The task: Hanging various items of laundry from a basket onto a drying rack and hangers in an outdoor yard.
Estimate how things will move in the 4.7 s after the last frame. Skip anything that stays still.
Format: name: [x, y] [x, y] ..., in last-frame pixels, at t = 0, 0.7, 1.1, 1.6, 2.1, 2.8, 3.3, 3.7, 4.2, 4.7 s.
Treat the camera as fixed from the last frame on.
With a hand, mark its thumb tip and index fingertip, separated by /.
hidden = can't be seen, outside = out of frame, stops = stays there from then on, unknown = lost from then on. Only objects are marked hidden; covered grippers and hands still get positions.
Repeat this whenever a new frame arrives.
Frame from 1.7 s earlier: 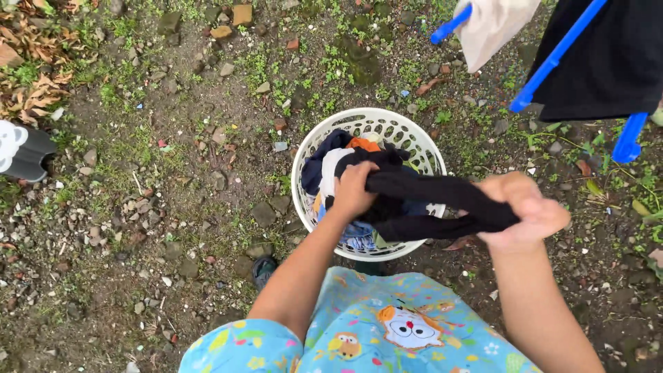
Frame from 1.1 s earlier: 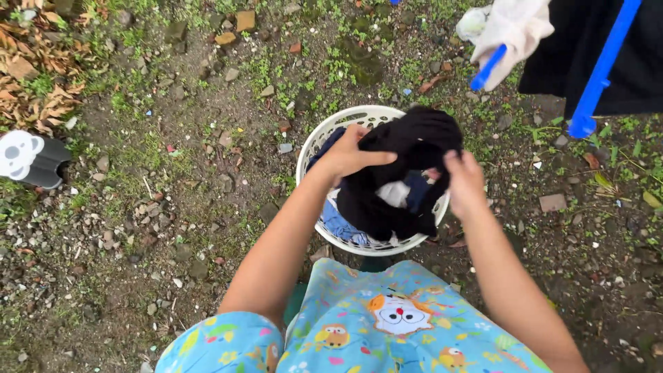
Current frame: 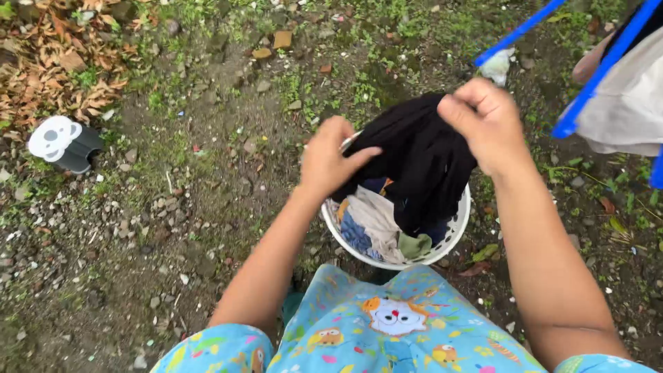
black long-sleeved shirt: [420, 161] [358, 184] [356, 182] [350, 175] [350, 112] [258, 84] outside outside outside outside
left hand: [374, 156]/[351, 140] [349, 117]/[351, 122] [358, 144]/[346, 133] [313, 158]/[300, 128] [271, 77]/[271, 67] outside outside unknown
right hand: [442, 106]/[451, 108] [368, 174]/[363, 147] [367, 142]/[363, 130] [369, 140]/[372, 123] [419, 57]/[410, 41] outside outside outside outside unknown

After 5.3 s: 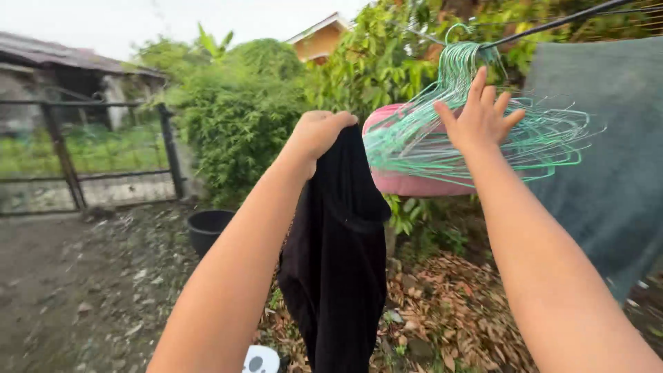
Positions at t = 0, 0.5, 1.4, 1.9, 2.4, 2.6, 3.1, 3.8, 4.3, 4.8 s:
black long-sleeved shirt: [337, 254] [308, 248] [302, 245] [287, 249] [309, 274] [323, 256] [360, 282] [396, 293] [454, 253] [551, 193]
bunch of green wire hangers: [471, 135] [426, 111] [425, 102] stops
pale wire hanger: hidden hidden hidden [415, 100] [403, 145] [475, 140] [387, 220] [425, 232] [525, 137] [574, 47]
left hand: [354, 116]/[349, 128] [334, 133]/[327, 144] [316, 138]/[311, 151] [309, 138]/[305, 151] [312, 164]/[308, 175] [332, 166]/[322, 181] [372, 192]/[369, 210] [370, 243]/[361, 237] [446, 184]/[438, 153] [493, 93]/[486, 97]
right hand: [436, 99]/[490, 59] [394, 93]/[435, 53] [417, 67]/[418, 66] [420, 49]/[416, 43] [397, 123]/[396, 122] [443, 144]/[443, 145] [408, 218]/[404, 218] [428, 223]/[424, 218] [523, 128]/[536, 116] [589, 9]/outside

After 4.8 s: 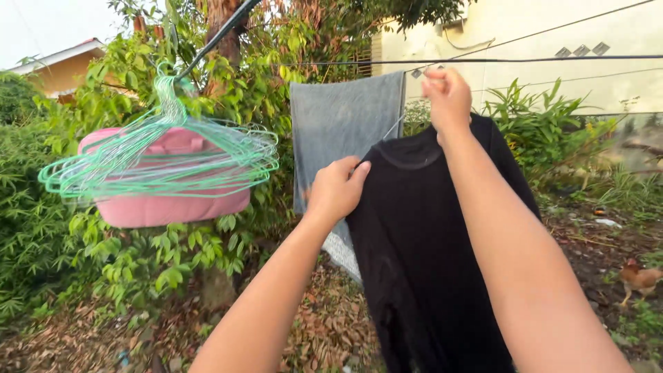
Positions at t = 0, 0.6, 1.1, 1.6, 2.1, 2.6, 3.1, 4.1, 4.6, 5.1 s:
black long-sleeved shirt: [430, 249] [373, 198] [397, 244] [351, 348] stops
pale wire hanger: [420, 116] [420, 97] [416, 150] hidden hidden hidden hidden hidden hidden hidden
left hand: [367, 165]/[361, 167] [359, 131]/[358, 133] [377, 194]/[370, 192] outside outside outside outside unknown
right hand: [424, 84]/[428, 77] [426, 62]/[434, 59] [425, 138]/[437, 137] outside outside outside unknown

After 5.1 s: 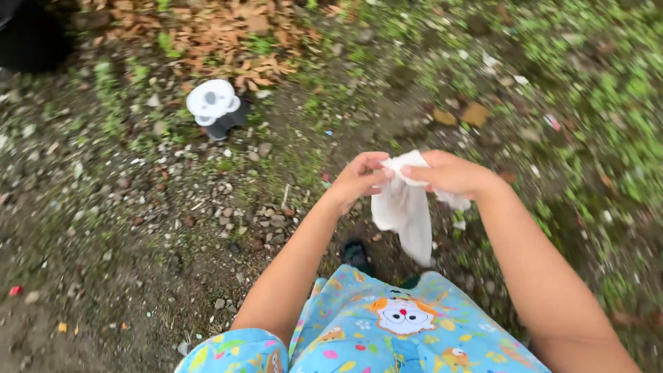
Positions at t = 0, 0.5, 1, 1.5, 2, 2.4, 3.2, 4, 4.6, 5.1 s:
white lace-strap camisole: [406, 202] [342, 104] [328, 86] outside outside outside outside outside outside outside
left hand: [389, 172]/[387, 158] [335, 137]/[336, 125] [279, 101]/[266, 93] outside outside unknown
right hand: [406, 172]/[397, 174] [366, 99]/[360, 110] [406, 24]/[416, 19] outside outside outside unknown

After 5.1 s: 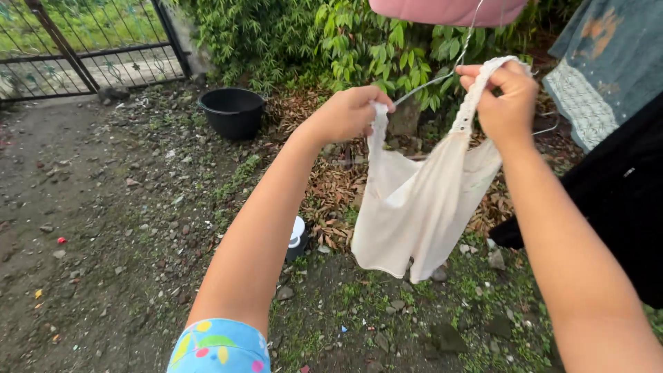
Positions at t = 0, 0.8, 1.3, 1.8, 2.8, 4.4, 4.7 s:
white lace-strap camisole: [420, 207] [426, 219] [573, 236] outside outside hidden hidden
pale wire hanger: [456, 93] [468, 109] outside outside outside hidden hidden
left hand: [375, 118]/[389, 107] [398, 99]/[401, 99] [579, 51]/[593, 20] outside outside [482, 256]/[488, 234] [485, 370]/[535, 350]
right hand: [467, 82]/[467, 70] [544, 131]/[536, 133] outside outside outside [468, 294]/[489, 279] outside

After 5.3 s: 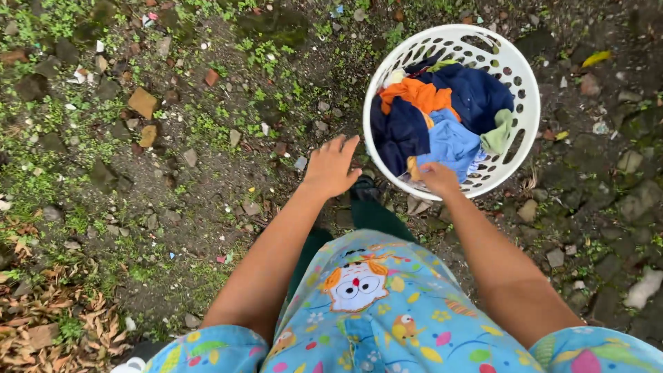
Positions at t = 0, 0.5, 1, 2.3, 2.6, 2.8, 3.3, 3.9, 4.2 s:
light blue T-shirt: [451, 145] [447, 135] [426, 134] [112, 24] outside outside hidden hidden hidden
left hand: [358, 173]/[355, 135] [355, 176]/[352, 147] [394, 153]/[391, 152] outside outside unknown
right hand: [419, 174]/[421, 169] [422, 184]/[436, 179] [387, 187]/[385, 173] outside outside unknown

